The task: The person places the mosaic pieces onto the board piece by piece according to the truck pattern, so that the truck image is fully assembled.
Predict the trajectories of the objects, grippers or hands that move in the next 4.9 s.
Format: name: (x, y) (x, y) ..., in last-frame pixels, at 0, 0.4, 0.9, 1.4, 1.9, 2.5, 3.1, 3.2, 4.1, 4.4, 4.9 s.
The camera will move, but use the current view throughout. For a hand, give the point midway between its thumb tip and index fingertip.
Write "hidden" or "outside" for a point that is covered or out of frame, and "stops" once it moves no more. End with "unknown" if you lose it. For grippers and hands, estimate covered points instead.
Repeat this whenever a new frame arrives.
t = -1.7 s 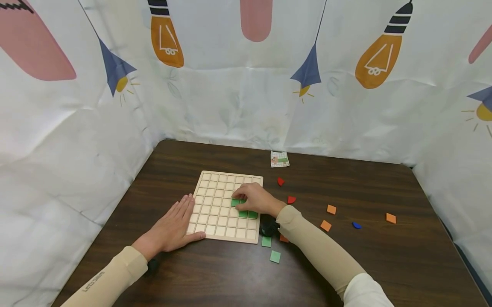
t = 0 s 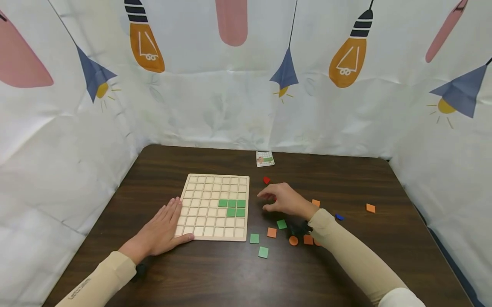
green square tile: (281, 224) (281, 224) (281, 224) (282, 224) (282, 224) (275, 216) (260, 210) (256, 209) (232, 211) (227, 212) (222, 211)
right hand: (253, 204) (261, 211) (266, 221) (270, 228) (273, 227) (266, 219) (250, 213) (247, 213) (221, 215) (216, 215) (212, 215)

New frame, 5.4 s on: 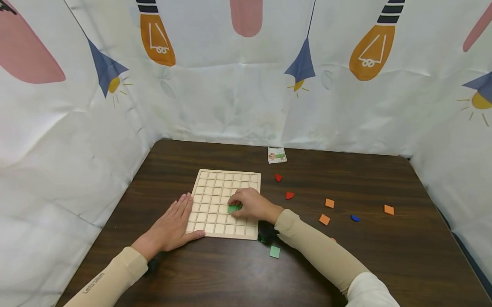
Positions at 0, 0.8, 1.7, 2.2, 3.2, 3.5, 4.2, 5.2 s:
green square tile: (263, 238) (263, 238) (263, 238) (263, 238) (265, 235) (265, 232) (253, 218) (234, 200)
right hand: (221, 213) (227, 213) (249, 226) (254, 236) (254, 240) (253, 236) (242, 221) (223, 201)

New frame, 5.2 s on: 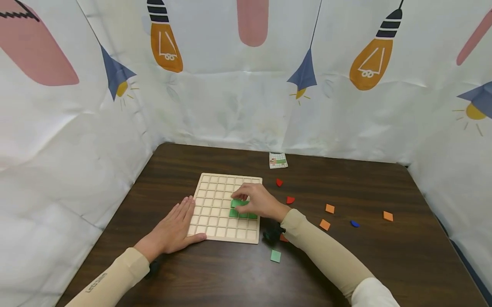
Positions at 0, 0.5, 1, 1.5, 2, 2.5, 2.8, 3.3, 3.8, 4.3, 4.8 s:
right hand: (225, 205) (217, 204) (214, 206) (214, 206) (216, 206) (225, 207) (232, 211) (242, 223) (255, 236) (260, 247) (265, 255)

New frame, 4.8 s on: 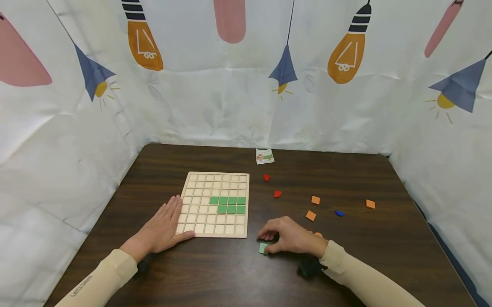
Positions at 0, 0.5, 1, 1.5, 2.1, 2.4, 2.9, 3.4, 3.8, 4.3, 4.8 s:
green square tile: (264, 248) (264, 248) (262, 249) (257, 240) (244, 224) (238, 219) (226, 210) (218, 207) (214, 205) stops
right hand: (253, 248) (252, 253) (251, 254) (247, 244) (234, 228) (228, 222) (216, 213) (207, 209) (203, 208) (200, 212) (200, 211)

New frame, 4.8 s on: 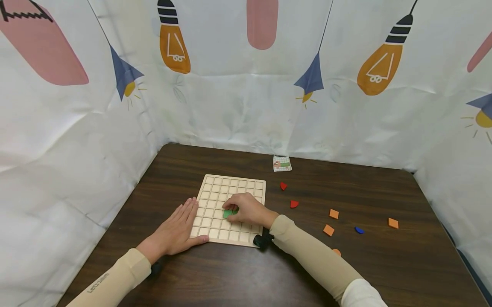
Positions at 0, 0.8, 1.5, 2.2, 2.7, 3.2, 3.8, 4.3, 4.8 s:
right hand: (215, 216) (223, 215) (234, 214) (245, 212) (250, 212) (256, 210) (269, 215) (273, 228) (275, 241)

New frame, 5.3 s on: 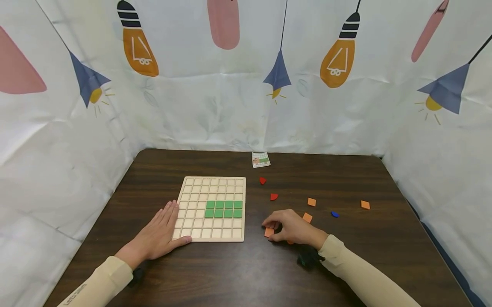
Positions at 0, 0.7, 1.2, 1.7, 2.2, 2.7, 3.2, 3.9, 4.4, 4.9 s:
orange square tile: (269, 232) (258, 221) (242, 211) (228, 208) (217, 206) (208, 209) (200, 210) stops
right hand: (258, 236) (247, 224) (232, 213) (218, 210) (205, 209) (195, 210) (186, 214) (186, 216) (186, 215) (197, 209)

